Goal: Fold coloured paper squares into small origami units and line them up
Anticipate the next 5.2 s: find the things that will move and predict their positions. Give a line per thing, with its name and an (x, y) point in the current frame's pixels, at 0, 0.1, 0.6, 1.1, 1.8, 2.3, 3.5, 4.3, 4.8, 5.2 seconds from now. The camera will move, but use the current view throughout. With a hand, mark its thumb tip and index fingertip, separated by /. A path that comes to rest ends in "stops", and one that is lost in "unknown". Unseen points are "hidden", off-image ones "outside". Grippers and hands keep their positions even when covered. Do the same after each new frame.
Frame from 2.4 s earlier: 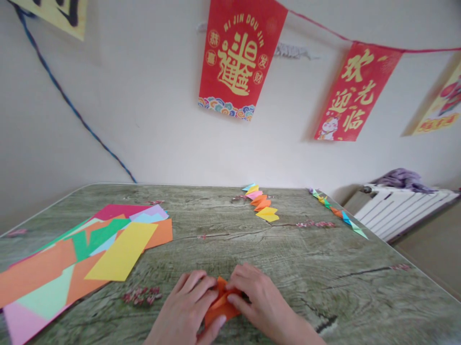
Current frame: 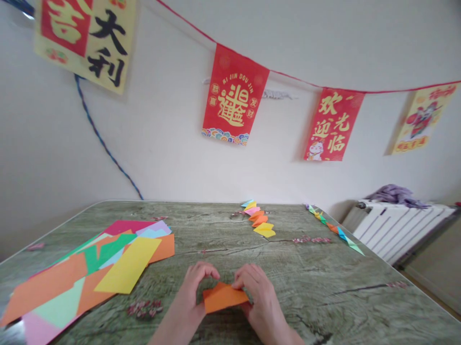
orange folded origami paper: (225, 297) (223, 297) (220, 297) (218, 295) (218, 295) (219, 293) (214, 296) (218, 277) (213, 286) (215, 288)
left hand: (216, 297)/(220, 289) (204, 305)/(216, 293) (209, 307)/(214, 313) (207, 298)/(212, 292) (207, 298)/(217, 294) (205, 300)/(215, 293) (195, 303)/(214, 290) (209, 278)/(209, 267) (216, 289)/(225, 281) (213, 288)/(222, 276)
right hand: (241, 294)/(234, 295) (244, 294)/(234, 295) (235, 319)/(222, 307) (228, 291)/(226, 289) (228, 288)/(225, 292) (226, 299)/(221, 289) (220, 306)/(214, 299) (228, 274)/(224, 283) (210, 296)/(214, 289) (224, 293)/(215, 280)

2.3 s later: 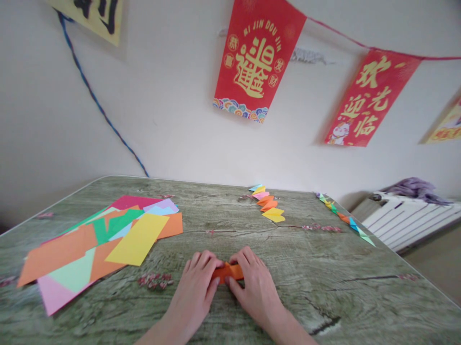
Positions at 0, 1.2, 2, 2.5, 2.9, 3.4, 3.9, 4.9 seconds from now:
orange folded origami paper: (228, 272) (222, 274) (228, 257) (224, 266) (226, 268) (230, 269) (238, 275) (225, 268)
left hand: (214, 277)/(224, 272) (204, 280)/(223, 269) (219, 258)/(218, 248) (228, 270)/(236, 262) (226, 269)/(234, 257) (228, 276)/(233, 263) (235, 291)/(238, 265) (217, 265)/(217, 281)
right hand: (234, 278)/(230, 269) (229, 284)/(223, 278) (238, 255)/(234, 264) (221, 276)/(225, 270) (235, 273)/(226, 260) (239, 272)/(229, 271) (243, 278)/(227, 267) (238, 271)/(223, 253)

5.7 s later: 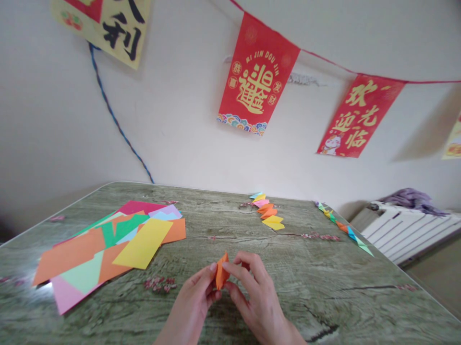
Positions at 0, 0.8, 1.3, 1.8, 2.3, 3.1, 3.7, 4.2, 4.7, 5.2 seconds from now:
orange folded origami paper: (222, 272) (223, 278) (225, 274) (226, 276) (226, 279) (235, 281) (225, 271) (236, 278) (238, 281) (227, 292)
left hand: (220, 266)/(226, 272) (222, 267)/(227, 272) (222, 268)/(225, 269) (224, 272)/(226, 273) (222, 270)/(227, 271) (229, 276)/(235, 281) (227, 273)/(230, 274) (229, 276)/(239, 278) (235, 281)/(241, 287) (222, 267)/(222, 266)
right hand: (235, 281)/(222, 269) (224, 292)/(221, 297) (235, 287)/(227, 292) (234, 291)/(226, 296) (230, 294)/(227, 304) (235, 283)/(229, 277) (237, 279)/(232, 267) (238, 285)/(230, 273) (238, 283)/(230, 278) (235, 285)/(223, 275)

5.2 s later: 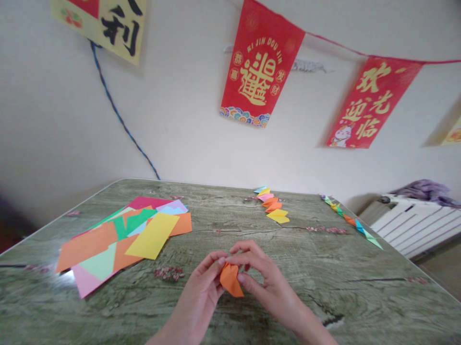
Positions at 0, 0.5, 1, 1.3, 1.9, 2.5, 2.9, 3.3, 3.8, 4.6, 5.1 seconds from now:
orange folded origami paper: (231, 280) (238, 262) (236, 263) (238, 259) (240, 257) (240, 268) (234, 272) (231, 271) (231, 273) (230, 281) (230, 269)
left hand: (226, 257)/(227, 257) (233, 261)/(234, 248) (237, 265)/(238, 254) (241, 268)/(237, 252) (240, 273)/(239, 254) (242, 275)/(243, 259) (239, 273)/(239, 263) (236, 272)/(237, 264) (236, 272)/(237, 269) (237, 275)/(237, 271) (231, 268)/(234, 258)
right hand: (239, 274)/(227, 264) (247, 259)/(243, 258) (242, 266)/(239, 267) (241, 263)/(239, 267) (245, 262)/(248, 262) (248, 262)/(243, 264) (241, 269)/(236, 271) (239, 270)/(234, 274) (240, 274)/(237, 280) (238, 273)/(235, 283) (240, 278)/(233, 285)

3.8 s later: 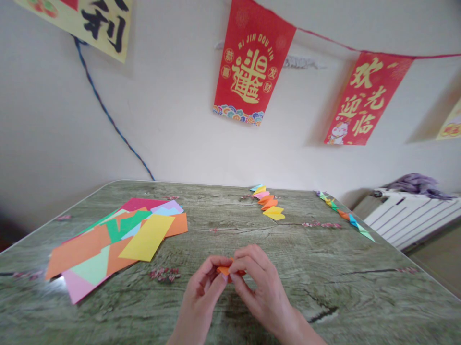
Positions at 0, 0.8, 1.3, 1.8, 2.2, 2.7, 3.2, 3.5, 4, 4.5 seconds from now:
orange folded origami paper: (225, 272) (224, 280) (224, 268) (228, 262) (229, 266) (233, 261) (236, 268) (236, 269) (234, 268) (237, 280)
left hand: (230, 271)/(232, 267) (231, 273)/(231, 269) (225, 267)/(228, 257) (227, 267)/(227, 258) (225, 265)/(227, 266) (231, 270)/(232, 279) (232, 270)/(230, 279) (225, 267)/(222, 269) (236, 273)/(232, 285) (234, 272)/(230, 294)
right hand: (234, 273)/(231, 279) (232, 272)/(229, 281) (234, 277)/(227, 283) (236, 259)/(240, 244) (232, 264)/(231, 260) (235, 266)/(234, 265) (237, 266)/(247, 275) (234, 266)/(250, 268) (233, 267)/(246, 273) (233, 265)/(241, 275)

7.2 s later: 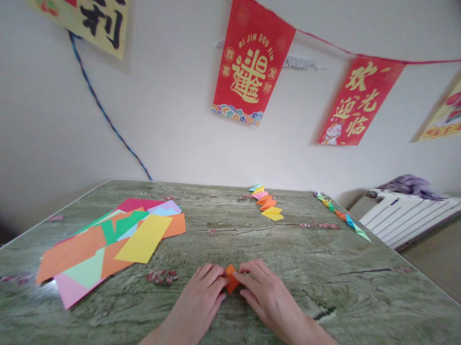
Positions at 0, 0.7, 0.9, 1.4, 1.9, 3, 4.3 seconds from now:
left hand: (218, 294)/(232, 289) (225, 277)/(226, 282) (222, 278)/(223, 282) (222, 275)/(223, 283) (222, 274)/(225, 281) (221, 273)/(229, 274) (224, 274)/(229, 275)
right hand: (246, 289)/(231, 281) (237, 274)/(236, 284) (238, 273)/(239, 284) (237, 272)/(241, 281) (238, 272)/(242, 278) (245, 274)/(238, 270) (244, 274)/(240, 280)

